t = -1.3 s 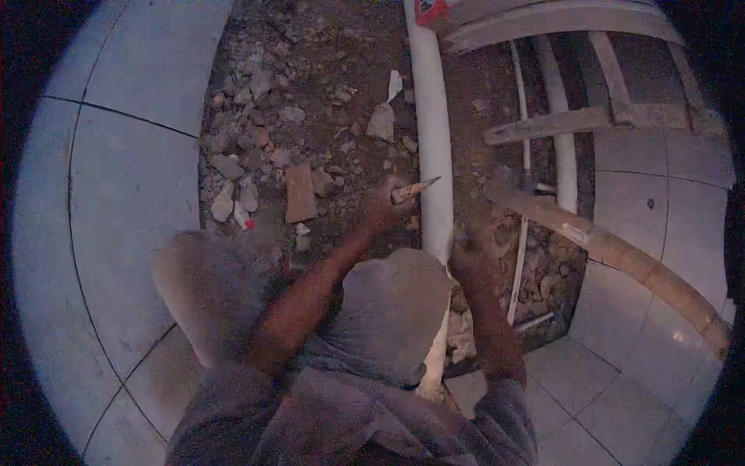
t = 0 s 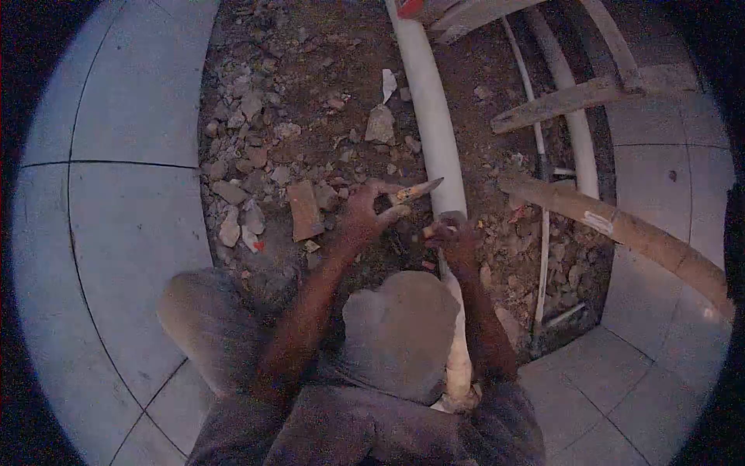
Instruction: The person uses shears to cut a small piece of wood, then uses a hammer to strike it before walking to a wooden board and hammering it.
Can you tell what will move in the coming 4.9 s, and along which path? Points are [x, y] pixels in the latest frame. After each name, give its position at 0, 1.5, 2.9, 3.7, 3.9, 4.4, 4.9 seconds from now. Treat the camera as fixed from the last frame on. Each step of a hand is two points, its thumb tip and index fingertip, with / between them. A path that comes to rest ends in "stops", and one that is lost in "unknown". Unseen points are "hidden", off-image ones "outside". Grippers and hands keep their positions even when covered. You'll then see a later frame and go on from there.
hatchet with wooden handle: [414, 193] [371, 178] [404, 186] [376, 160] [383, 160] stops
claw hammer with black grip: [398, 245] [398, 245] [398, 245] [398, 245] [404, 232] [443, 152] [400, 160]
left hand: [403, 207]/[390, 187] [315, 138]/[340, 131] [395, 190]/[398, 180] [363, 169]/[360, 159] [364, 167]/[359, 161] [368, 161]/[363, 154] [370, 165]/[368, 158]
right hand: [439, 220]/[437, 212] [400, 238]/[418, 216] [420, 191]/[414, 178] [419, 248]/[426, 232] [419, 266]/[425, 250] [450, 230]/[470, 178] [422, 219]/[422, 170]

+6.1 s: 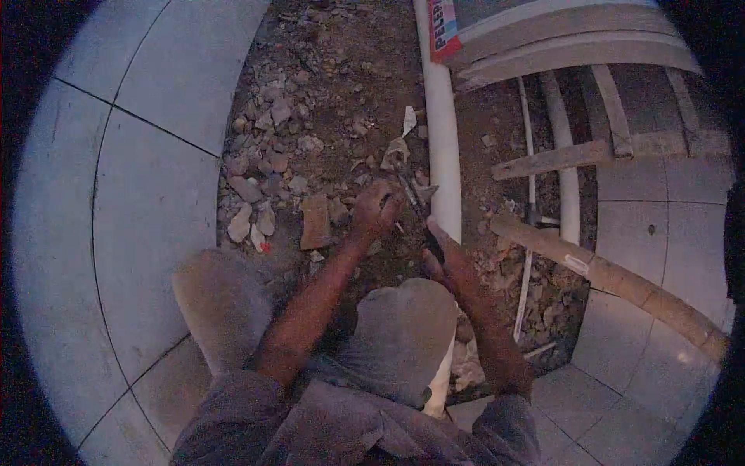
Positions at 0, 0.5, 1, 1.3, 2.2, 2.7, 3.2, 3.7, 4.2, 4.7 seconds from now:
hatchet with wooden handle: [417, 195] [423, 197] [412, 190] [421, 195] [415, 193] [414, 196] [407, 188] [422, 189] [403, 187] [430, 213]
claw hammer with black grip: [417, 206] [420, 206] [441, 199] [421, 205] [471, 188] [435, 201] [434, 209] [450, 248] hidden hidden
small orange wood piece: hidden hidden hidden hidden hidden hidden hidden [409, 177] [380, 165] [385, 166]
left hand: [398, 193]/[396, 181] [402, 194]/[398, 187] [401, 191]/[398, 182] [399, 193]/[394, 182] [403, 197]/[400, 187] [403, 194]/[396, 185] [398, 190]/[394, 176] [412, 189]/[397, 177] [376, 168]/[375, 163] [298, 176]/[289, 170]
right hand: [431, 248]/[435, 216] [433, 256]/[438, 219] [447, 249]/[451, 220] [434, 248]/[439, 229] [451, 245]/[459, 211] [443, 246]/[452, 219] [438, 253]/[442, 223] [431, 283]/[442, 267] [404, 237]/[413, 221] [404, 223]/[411, 209]

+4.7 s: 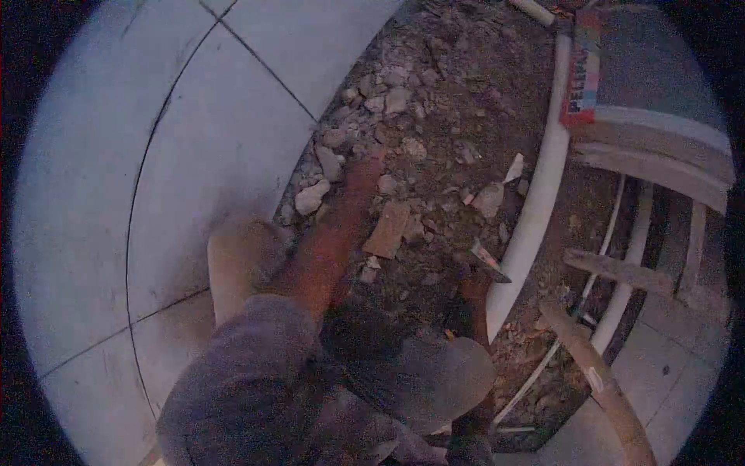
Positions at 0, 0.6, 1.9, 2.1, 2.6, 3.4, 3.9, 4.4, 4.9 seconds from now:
hatchet with wooden handle: [488, 263] [468, 260] [507, 255] [508, 266] [504, 265] [501, 267] [497, 267] [507, 277] [505, 274]
claw hammer with black grip: hidden [361, 281] [490, 290] [534, 331] [512, 303] [524, 298] [511, 303] [543, 339] [517, 306]
left hand: [381, 168]/[375, 158] [437, 157]/[432, 146] [503, 244]/[502, 236] [499, 262]/[504, 249] [487, 261]/[495, 251] [491, 273]/[482, 245] [483, 270]/[482, 244] [499, 282]/[491, 250] [490, 271]/[493, 245]
right hand: [460, 261]/[472, 251] [449, 266]/[457, 258] [450, 311]/[465, 305] [513, 341]/[515, 327] [502, 341]/[515, 319] [505, 341]/[520, 321] [498, 341]/[514, 318] [507, 360]/[522, 342] [492, 340]/[504, 331]

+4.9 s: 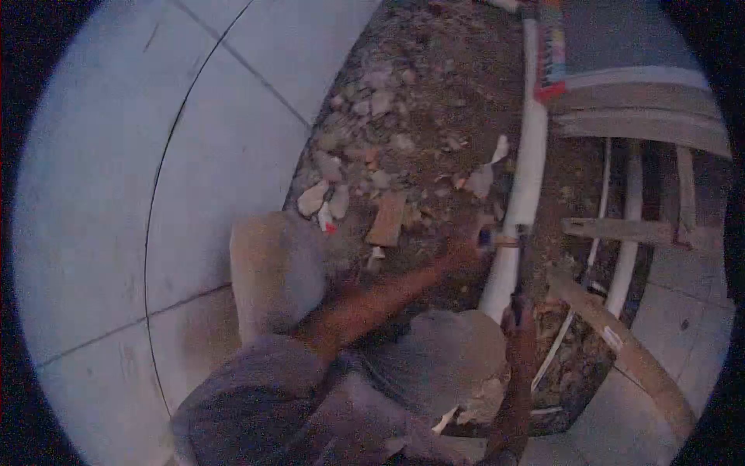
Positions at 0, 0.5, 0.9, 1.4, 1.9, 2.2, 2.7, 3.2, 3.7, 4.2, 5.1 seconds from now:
hatchet with wooden handle: [503, 241] [499, 262] [520, 249] hidden hidden hidden hidden hidden hidden hidden hidden
claw hammer with black grip: [520, 270] [530, 223] [580, 214] hidden hidden hidden outside outside outside outside outside
left hand: [488, 241]/[487, 215] [475, 258]/[480, 246] [512, 246]/[504, 236] unknown
right hand: [502, 310]/[513, 300] [508, 252]/[523, 251] [543, 245]/[568, 234] unknown

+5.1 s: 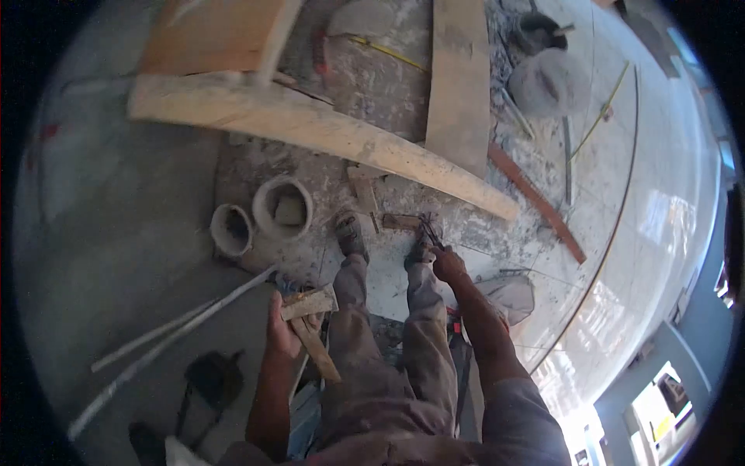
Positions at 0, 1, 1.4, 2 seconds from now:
hatchet with wooden handle: [310, 329] [345, 276] [303, 105] [260, 37]
left hand: [271, 289]/[303, 294] [286, 237]/[323, 239] [223, 49]/[212, 33] [245, 67]/[227, 27]
right hand: [437, 260]/[433, 246] [362, 317]/[353, 309] [294, 149]/[319, 118] [253, 58]/[267, 49]

